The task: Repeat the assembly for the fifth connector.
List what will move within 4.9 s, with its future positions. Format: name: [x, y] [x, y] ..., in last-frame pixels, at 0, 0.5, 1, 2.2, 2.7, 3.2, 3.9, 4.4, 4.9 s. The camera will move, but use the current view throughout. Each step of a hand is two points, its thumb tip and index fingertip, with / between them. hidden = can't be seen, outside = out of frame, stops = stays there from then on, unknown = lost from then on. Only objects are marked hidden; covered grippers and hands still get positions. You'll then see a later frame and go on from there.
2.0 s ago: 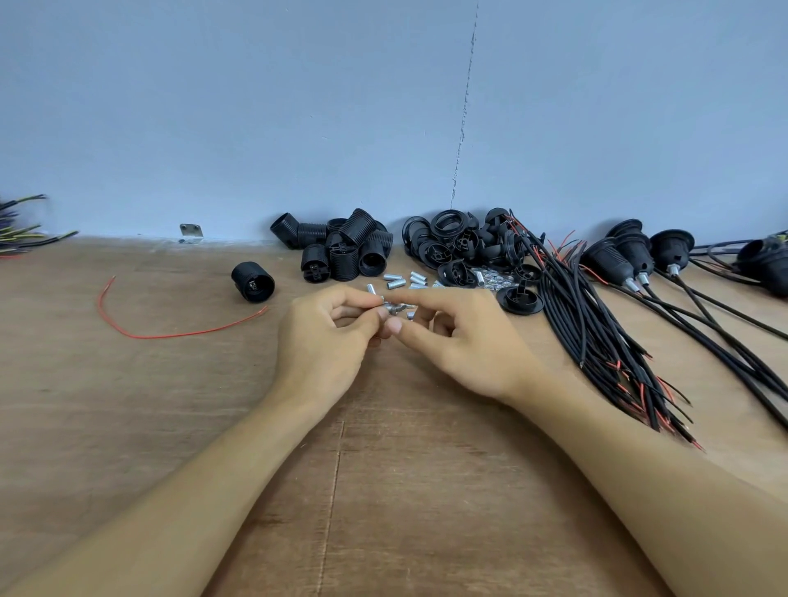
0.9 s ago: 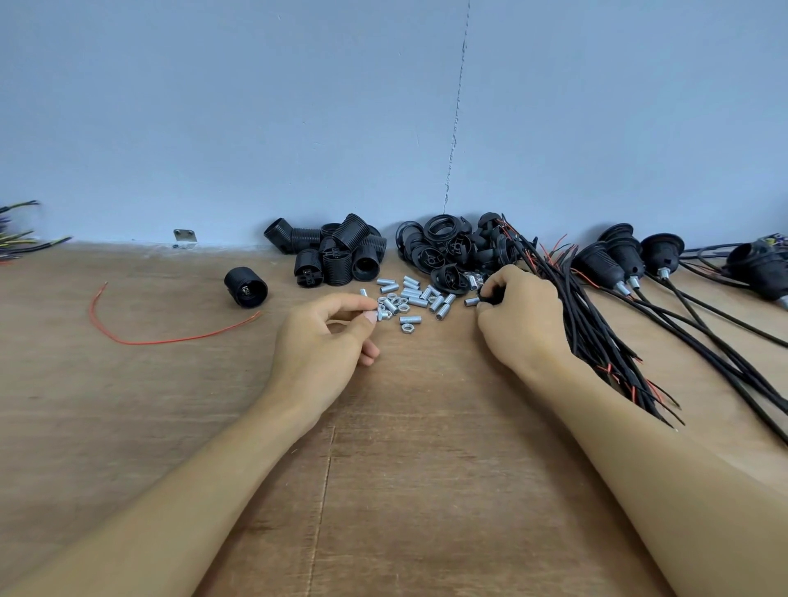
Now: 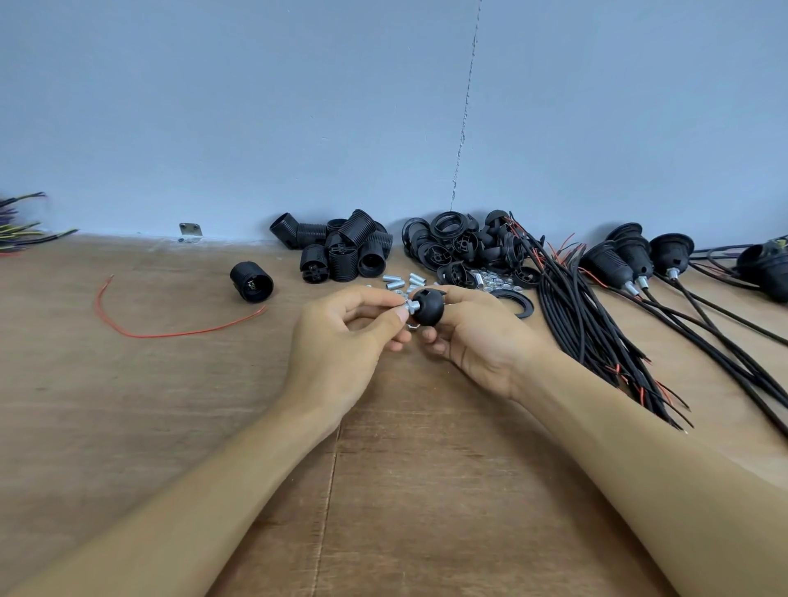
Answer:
threaded metal tube with nut: [411, 306] [398, 305] [392, 304] [402, 304] [379, 290] [394, 302] [392, 300] [394, 302] [402, 303]
black domed socket cap: [428, 306] [413, 301] [407, 302] [420, 304] [396, 285] [411, 303] [407, 301] [408, 302] [418, 306]
left hand: [402, 313]/[405, 303] [385, 308]/[393, 302] [381, 304]/[388, 297] [394, 312]/[398, 296] [371, 294]/[376, 284] [383, 306]/[389, 295] [381, 304]/[385, 294] [382, 305]/[386, 296] [392, 307]/[396, 298]
right hand: [418, 322]/[406, 302] [418, 283]/[402, 297] [413, 283]/[396, 280] [419, 269]/[424, 293] [430, 248]/[400, 313] [441, 239]/[396, 277] [446, 237]/[393, 287] [457, 227]/[390, 277] [417, 267]/[424, 337]

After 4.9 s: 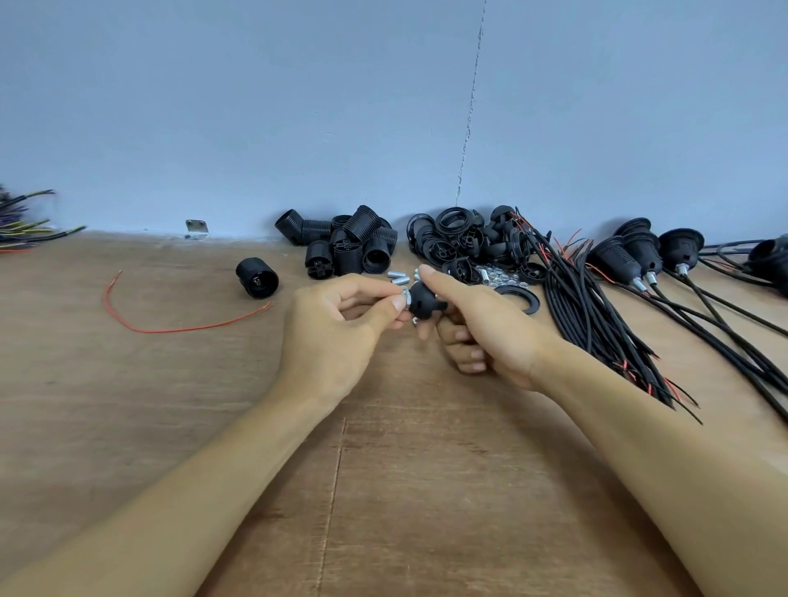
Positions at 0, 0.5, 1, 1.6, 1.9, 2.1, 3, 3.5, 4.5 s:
threaded metal tube with nut: [406, 298] [401, 299] [408, 302] [411, 314] [394, 310] [387, 324] [387, 340] stops
black domed socket cap: [422, 300] [416, 301] [423, 301] [427, 310] [408, 307] [405, 321] [404, 324] [393, 316] [401, 321]
black two-core cable: hidden hidden hidden hidden hidden hidden [541, 224] [485, 314] [489, 258]
left hand: [397, 302]/[401, 294] [391, 304]/[397, 298] [394, 305]/[405, 302] [400, 312]/[414, 311] [389, 313]/[399, 297] [384, 325]/[397, 307] [427, 337]/[423, 315] [417, 321]/[411, 298] [429, 342]/[413, 303]
right hand: [421, 262]/[429, 333] [412, 275]/[421, 323] [415, 274]/[409, 311] [415, 267]/[426, 333] [423, 273]/[434, 320] [512, 299]/[518, 280] [553, 230]/[548, 226] [459, 263]/[443, 286] [500, 227]/[489, 227]

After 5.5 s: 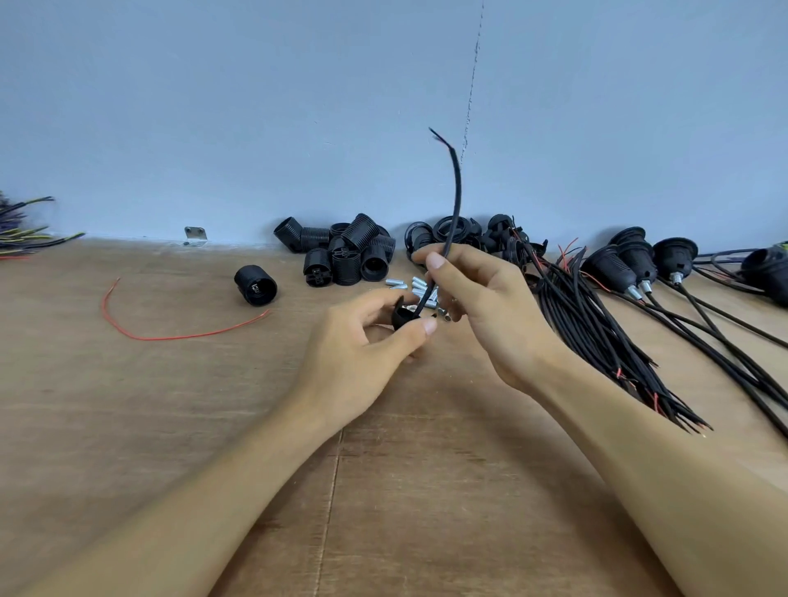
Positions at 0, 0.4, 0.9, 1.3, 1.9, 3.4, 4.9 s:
threaded metal tube with nut: [390, 328] [392, 322] [390, 302] [354, 293] [408, 297] [461, 336] hidden
black domed socket cap: [406, 319] [382, 294] [375, 297] [336, 295] [388, 299] [445, 326] hidden
black two-core cable: [452, 231] [382, 259] [346, 288] [426, 295] [484, 296] [584, 330] [553, 325]
left hand: [429, 323]/[431, 297] [396, 286]/[403, 266] [379, 280]/[372, 282] [341, 273]/[340, 285] [387, 279]/[402, 296] [400, 339]/[399, 312] [377, 302]/[391, 297]
right hand: [431, 259]/[416, 260] [393, 295]/[392, 271] [428, 318]/[416, 300] [485, 301]/[474, 296] [465, 300]/[455, 277] [415, 336]/[434, 323] [392, 298]/[374, 285]

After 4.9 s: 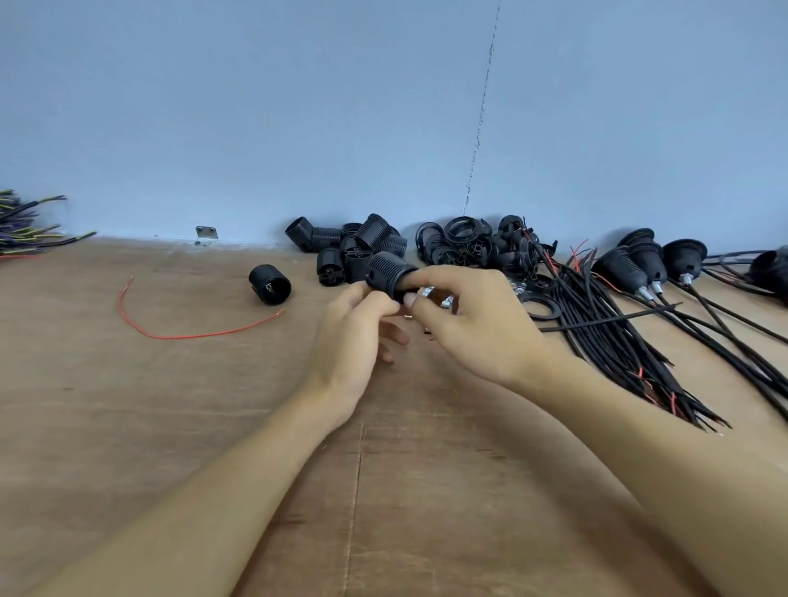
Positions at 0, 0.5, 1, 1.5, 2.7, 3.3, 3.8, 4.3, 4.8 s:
black domed socket cap: hidden [466, 335] [475, 332] [484, 330] [481, 354] [479, 363] [478, 363] [474, 343] [473, 350]
black two-core cable: [573, 326] [575, 327] [573, 329] [565, 318] [564, 315] [557, 320] [556, 321] [550, 330] [548, 334]
black ribbed socket body: [389, 275] [394, 308] [411, 327] [411, 329] [408, 328] [406, 333] [407, 333] [403, 337] [407, 343]
left hand: [396, 302]/[409, 297] [416, 329]/[401, 287] [415, 348]/[427, 308] [424, 351]/[423, 307] [424, 347]/[411, 307] [422, 348]/[411, 311] [421, 348]/[412, 311] [427, 352]/[417, 315] [442, 354]/[424, 343]
right hand: [411, 298]/[393, 286] [438, 350]/[429, 338] [439, 339]/[437, 333] [443, 327]/[432, 329] [443, 330]/[445, 331] [432, 342]/[435, 345] [432, 337]/[436, 343] [432, 339]/[438, 350] [433, 345]/[440, 356]

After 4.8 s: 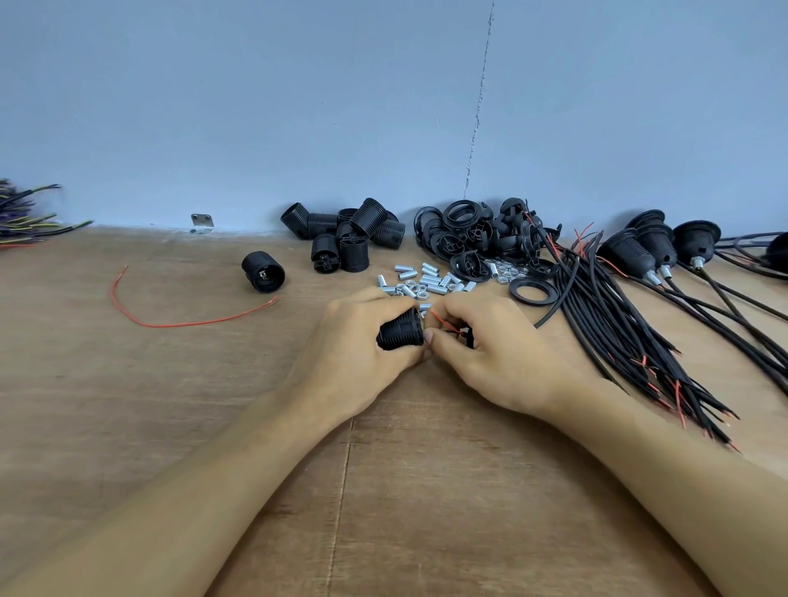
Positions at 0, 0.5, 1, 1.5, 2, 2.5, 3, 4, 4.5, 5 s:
black domed socket cap: [468, 336] [476, 327] [472, 326] [473, 325] [468, 325] [471, 322] [469, 338] [474, 355] stops
black two-core cable: [545, 319] [552, 310] [548, 313] [552, 312] [547, 316] [554, 311] [557, 303] [559, 311] stops
black ribbed socket body: [400, 330] [401, 327] [402, 329] [398, 321] [402, 325] [400, 318] [398, 313] [407, 322] stops
left hand: [435, 341]/[418, 329] [431, 345]/[421, 322] [434, 348]/[425, 315] [426, 337]/[416, 316] [437, 342]/[421, 316] [424, 338]/[410, 301] [425, 335]/[398, 292] [394, 336]/[420, 298] [408, 338]/[417, 303] [411, 340]/[417, 302]
right hand: [427, 331]/[433, 342] [428, 328]/[431, 338] [429, 325]/[431, 342] [423, 323]/[423, 328] [426, 323]/[428, 335] [426, 314]/[426, 322] [427, 298]/[426, 317] [431, 328]/[434, 338] [432, 332]/[439, 346] [427, 325]/[434, 340]

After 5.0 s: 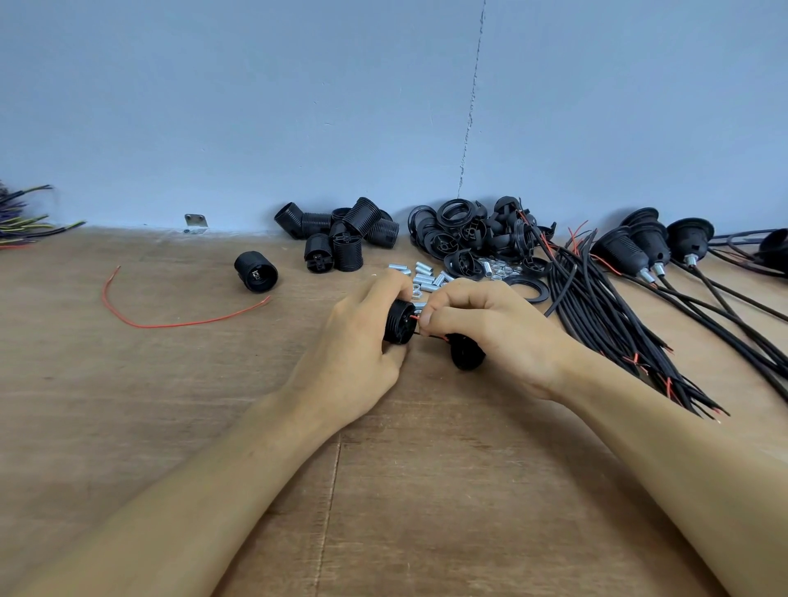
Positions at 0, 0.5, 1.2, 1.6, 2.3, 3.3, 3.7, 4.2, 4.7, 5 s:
black domed socket cap: [467, 352] [465, 349] [472, 356] [473, 357] [469, 359] [472, 325] [470, 323] [467, 324] [457, 307] [442, 312]
black two-core cable: [553, 308] [554, 309] [553, 307] [557, 304] [552, 313] [548, 315] [545, 318] [445, 317] [498, 316] [484, 320]
black ribbed socket body: [399, 321] [398, 314] [398, 322] [398, 323] [400, 323] [401, 322] [403, 325] [383, 314] [388, 307] [404, 313]
left hand: [404, 339]/[409, 301] [417, 337]/[407, 300] [409, 343]/[417, 302] [414, 344]/[420, 305] [397, 339]/[419, 296] [392, 338]/[421, 294] [406, 343]/[421, 304] [413, 333]/[390, 297] [391, 290]/[402, 264] [403, 306]/[405, 288]
right hand: [419, 324]/[425, 339] [420, 320]/[426, 335] [418, 324]/[425, 333] [420, 329]/[425, 334] [420, 319]/[425, 326] [423, 314]/[426, 326] [423, 316]/[423, 328] [458, 338]/[447, 308] [447, 323]/[436, 290] [434, 331]/[421, 287]

